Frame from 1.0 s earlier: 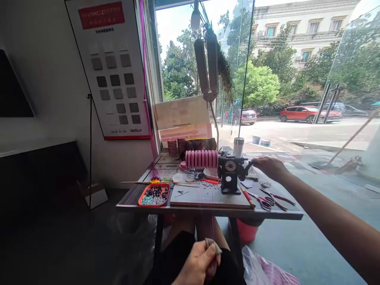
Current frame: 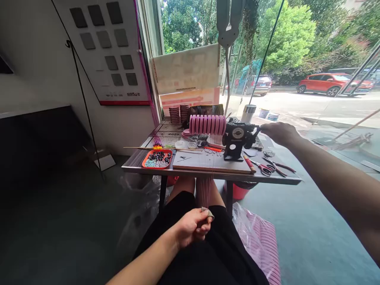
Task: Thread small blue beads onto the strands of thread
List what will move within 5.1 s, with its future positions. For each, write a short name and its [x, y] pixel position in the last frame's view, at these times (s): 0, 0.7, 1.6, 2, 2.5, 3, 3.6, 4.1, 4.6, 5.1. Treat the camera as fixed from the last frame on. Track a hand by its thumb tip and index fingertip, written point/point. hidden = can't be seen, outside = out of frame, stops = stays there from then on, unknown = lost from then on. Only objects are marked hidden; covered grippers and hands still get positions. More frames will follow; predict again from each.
bundle of thin pink thread strands: [205, 194] [206, 193] [198, 182] [198, 175] [196, 173] [195, 176] [198, 176] [196, 189] [203, 176] [201, 182]
small folded grey pad: [208, 213] [208, 210] [157, 175] [176, 154] [173, 85] [168, 174] [184, 198] [195, 228] [202, 179] [203, 194]
left hand: [212, 211]/[209, 221] [213, 206]/[211, 219] [159, 184]/[163, 177] [187, 152]/[184, 158] [176, 79]/[181, 83] [177, 170]/[175, 176] [188, 190]/[190, 199] [200, 237]/[201, 240] [212, 175]/[212, 182] [206, 190]/[208, 200]
right hand: [261, 128]/[263, 130] [221, 165]/[218, 167] [200, 177]/[203, 185] [201, 175]/[202, 185] [199, 175]/[199, 185] [200, 173]/[199, 182] [197, 171]/[198, 175] [194, 185]/[194, 192] [195, 196]/[195, 209] [264, 132]/[260, 125]

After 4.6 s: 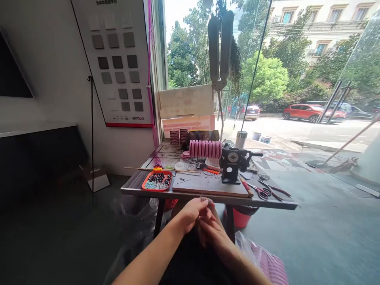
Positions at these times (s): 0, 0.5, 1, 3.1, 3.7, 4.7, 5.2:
bundle of thin pink thread strands: [206, 198] [204, 205] [210, 189] [207, 206] [205, 194] [207, 194] [207, 188]
small folded grey pad: [205, 201] [207, 217] [213, 200] [209, 219] hidden hidden [212, 201]
left hand: [214, 197]/[215, 205] [210, 213]/[212, 225] [217, 197]/[218, 208] [213, 216]/[211, 227] [208, 206]/[207, 216] [208, 214]/[208, 217] [207, 198]/[208, 208]
right hand: [199, 219]/[199, 235] [259, 157]/[256, 151] [249, 161]/[251, 159] [250, 164]/[251, 161] [252, 163]/[254, 163] [203, 207]/[197, 208] [202, 212]/[197, 218]

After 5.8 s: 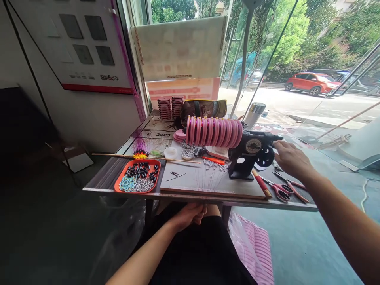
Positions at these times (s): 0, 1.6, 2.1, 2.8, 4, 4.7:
bundle of thin pink thread strands: [206, 185] [203, 181] [202, 180] [201, 181] [217, 150] [213, 161]
small folded grey pad: hidden hidden hidden hidden [238, 161] [230, 174]
left hand: [205, 204]/[205, 213] [201, 201]/[201, 211] [201, 201]/[200, 213] [202, 202]/[203, 213] [229, 166]/[231, 167] [223, 186]/[230, 182]
right hand: [273, 152]/[269, 146] [263, 147]/[262, 143] [278, 138]/[284, 130] [200, 115]/[207, 127] [201, 117]/[208, 126] [237, 112]/[231, 108]

